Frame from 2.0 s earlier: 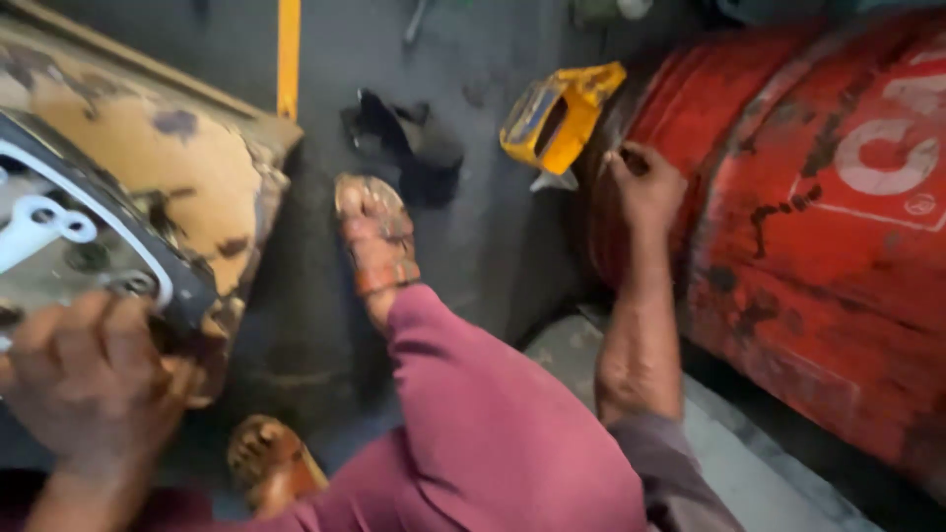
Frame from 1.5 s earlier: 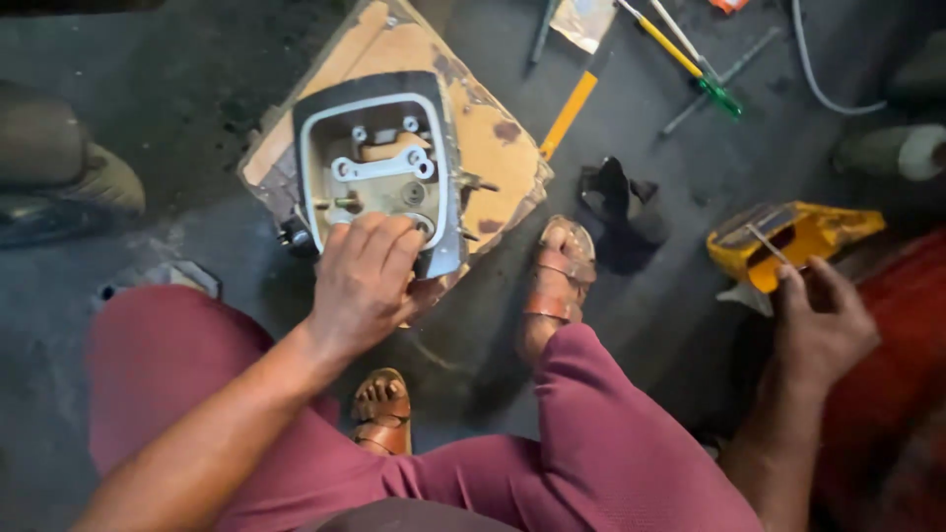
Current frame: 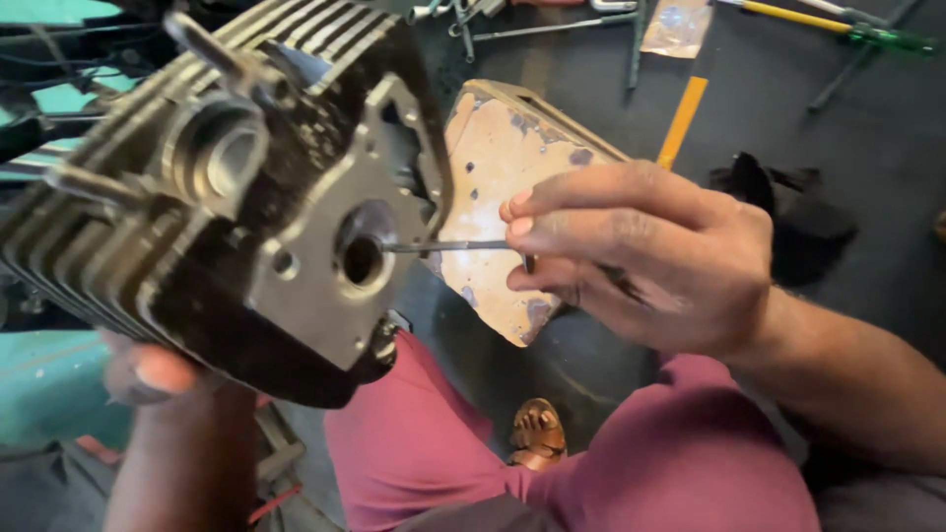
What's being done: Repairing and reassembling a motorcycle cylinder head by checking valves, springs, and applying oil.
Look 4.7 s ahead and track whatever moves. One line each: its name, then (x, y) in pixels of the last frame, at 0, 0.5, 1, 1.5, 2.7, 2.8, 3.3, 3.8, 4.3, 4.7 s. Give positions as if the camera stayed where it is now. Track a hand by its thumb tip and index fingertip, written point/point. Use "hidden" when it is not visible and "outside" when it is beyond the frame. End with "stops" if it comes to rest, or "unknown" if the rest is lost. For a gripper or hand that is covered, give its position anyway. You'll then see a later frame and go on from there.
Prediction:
finned motorcycle cylinder head: (236, 199) (284, 224) (315, 225) (357, 212) (384, 196) (383, 195) (395, 211) (373, 214) (300, 212) (467, 150)
steel engine valve: (458, 245) (445, 266) (451, 277) (481, 276) hidden hidden hidden hidden (385, 232) hidden
black rag: (786, 214) (786, 214) (786, 214) (786, 214) (549, 176) (550, 189) (504, 248) (484, 244) (505, 270) (550, 148)
left hand: (180, 356)/(186, 227) (185, 407)/(247, 259) (232, 385)/(251, 211) (304, 378)/(301, 179) (357, 283)/(335, 185) (370, 287)/(340, 183) (403, 282)/(357, 201) (366, 264)/(329, 182) (261, 271)/(259, 185) (502, 246)/(439, 185)
right hand: (512, 265)/(523, 226) (493, 282)/(489, 254) (509, 320)/(474, 290) (472, 310)/(505, 273) (501, 236)/(504, 198) (495, 255)/(477, 215) (504, 239)/(488, 218) (470, 246)/(471, 224) (522, 276)/(493, 247) (524, 282)/(503, 204)

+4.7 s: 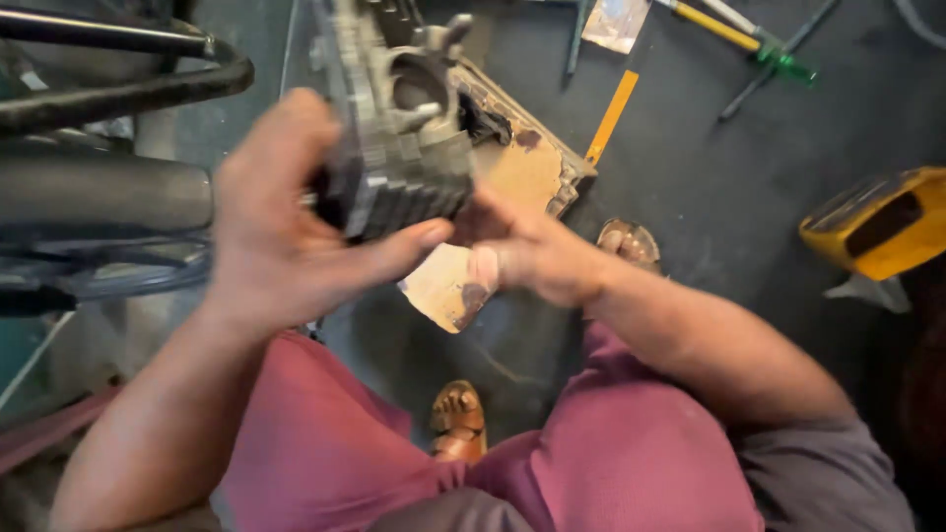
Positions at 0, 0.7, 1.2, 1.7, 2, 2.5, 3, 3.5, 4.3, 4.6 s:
finned motorcycle cylinder head: (392, 118) (387, 169) (257, 200) (199, 216) (222, 195) (275, 153) (328, 162) (381, 181) (363, 200) (367, 203)
black rag: (485, 121) hidden hidden hidden hidden (438, 253) hidden hidden hidden hidden
left hand: (433, 226)/(362, 155) (278, 201)/(294, 153) (187, 288)/(277, 195) (195, 223)/(284, 149) (206, 226)/(287, 163) (230, 233)/(289, 183) (289, 233)/(342, 173) (295, 244)/(360, 181) (329, 255)/(376, 209) (363, 262)/(391, 232)
right hand: (454, 265)/(429, 183) (531, 216)/(483, 134) (400, 118)/(367, 91) (404, 171)/(393, 129) (439, 202)/(429, 173) (452, 197)/(447, 181) (448, 237)/(434, 209) (479, 191)/(469, 146) (426, 164)/(397, 117) (416, 149)/(370, 98)

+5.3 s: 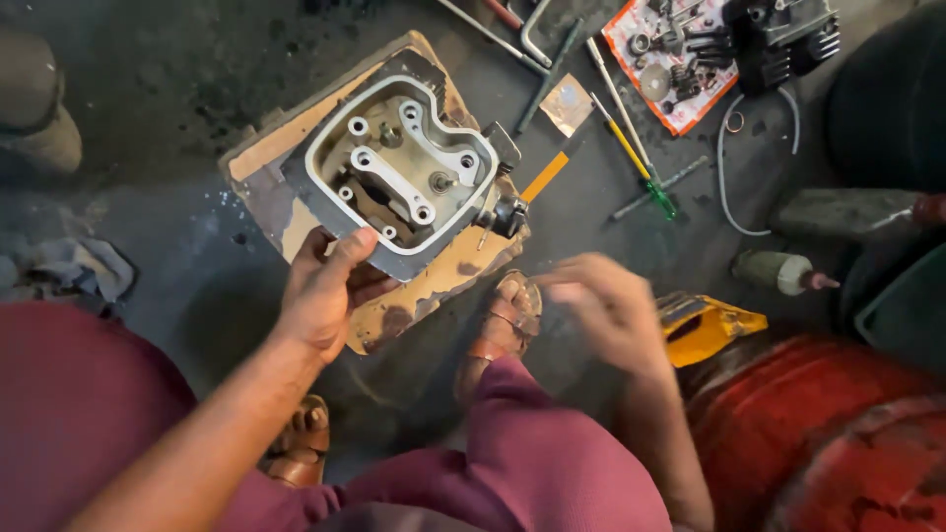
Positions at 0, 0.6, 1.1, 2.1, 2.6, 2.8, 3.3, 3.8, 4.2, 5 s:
large yellow-tipped valve spring: hidden hidden hidden (708, 69) (669, 84) (704, 89) (641, 217) (628, 272) (617, 319) (598, 322)
thin inner valve spring: hidden hidden hidden hidden hidden hidden (660, 235) (691, 309) (721, 381) (621, 357)
left hand: (363, 234)/(362, 225) (382, 235)/(367, 227) (381, 223)/(372, 219) (267, 152)/(275, 153) unknown
right hand: (558, 289)/(545, 278) (438, 265)/(436, 238) (545, 338)/(527, 324) (713, 110)/(720, 101) (676, 92)/(684, 80) (713, 85)/(715, 79) (656, 249)/(671, 217) outside (740, 398)/(746, 357) (601, 362)/(625, 340)

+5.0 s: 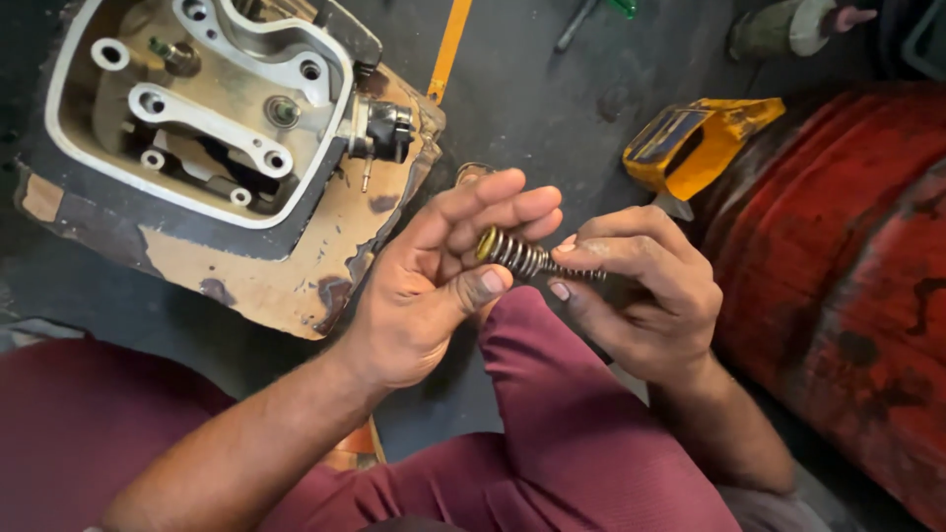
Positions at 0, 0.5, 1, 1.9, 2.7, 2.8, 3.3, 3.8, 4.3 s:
large yellow-tipped valve spring: (511, 253) (491, 265) (500, 269) (556, 469) (481, 228) (469, 236) (317, 115) (291, 122) (309, 117)
thin inner valve spring: (573, 269) (564, 263) (523, 260) hidden hidden hidden hidden hidden hidden
left hand: (503, 274)/(516, 190) (465, 264)/(501, 214) (478, 278)/(489, 221) (490, 440)/(515, 422) (454, 262)/(452, 213) (443, 265)/(435, 227) (238, 286)/(210, 229) (175, 280)/(156, 250) (207, 257)/(179, 222)
right hand: (554, 280)/(569, 250) (561, 273)/(566, 235) (535, 267)/(538, 224) (766, 472)/(736, 476) (496, 246)/(499, 211) (485, 244)/(481, 211) (295, 144)/(279, 121) (248, 155)/(231, 122) (284, 150)/(261, 78)

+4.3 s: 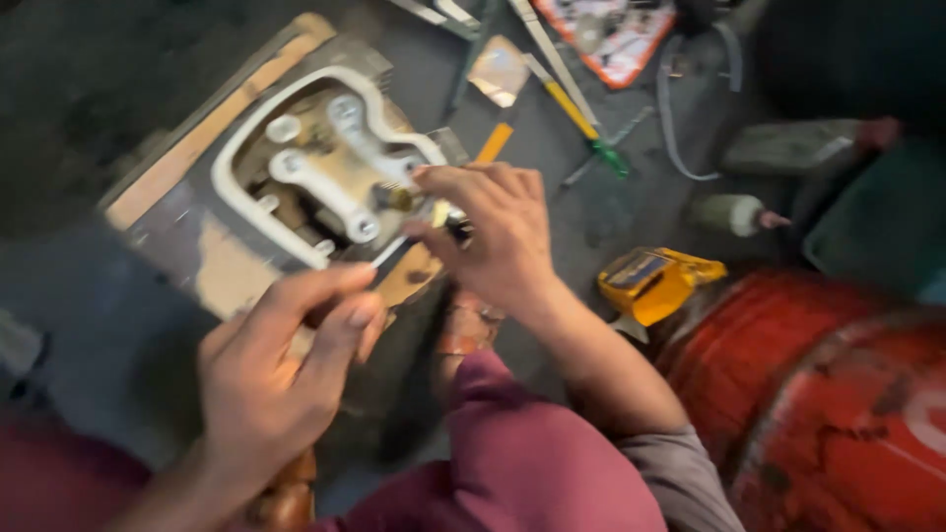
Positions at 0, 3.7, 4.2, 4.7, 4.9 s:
right hand: (413, 231)/(424, 181) outside outside (571, 46)/(571, 50) (517, 268)/(513, 262)

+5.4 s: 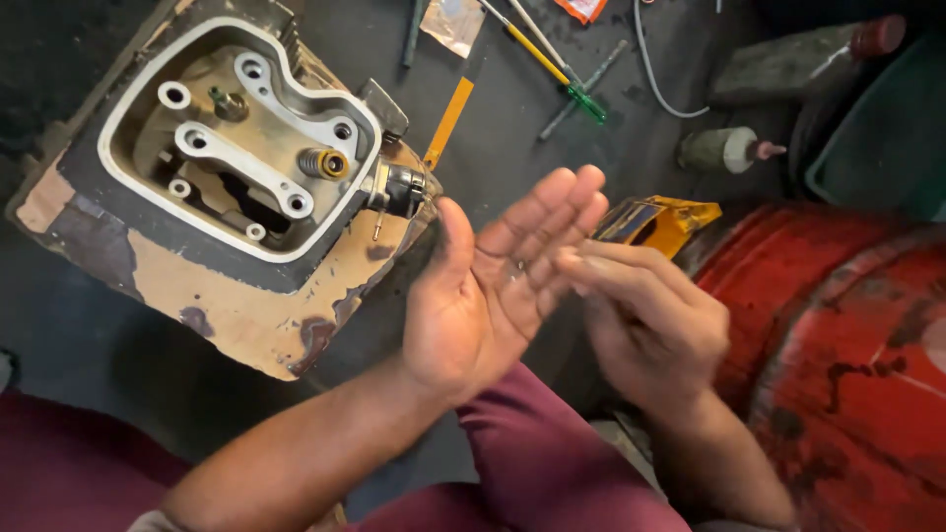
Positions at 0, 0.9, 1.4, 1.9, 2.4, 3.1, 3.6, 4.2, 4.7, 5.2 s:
tiny metal valve keepers: (516, 270) hidden hidden (493, 281) hidden hidden hidden hidden hidden hidden
left hand: (441, 203)/(567, 181) (545, 313)/(670, 308) (539, 286)/(648, 284) (462, 232)/(534, 226) (476, 257)/(513, 247) (489, 251)/(505, 243) (492, 249)/(506, 238) (492, 249)/(510, 238) (496, 252)/(513, 241) (497, 267)/(519, 250)
right hand: (574, 278)/(569, 261) (599, 433)/(599, 389) (611, 401)/(605, 377) (610, 289)/(587, 250) (527, 274)/(532, 227) (528, 296)/(531, 279) (497, 294)/(501, 284) (512, 292)/(509, 273) (510, 286)/(509, 277) (536, 293)/(544, 285)

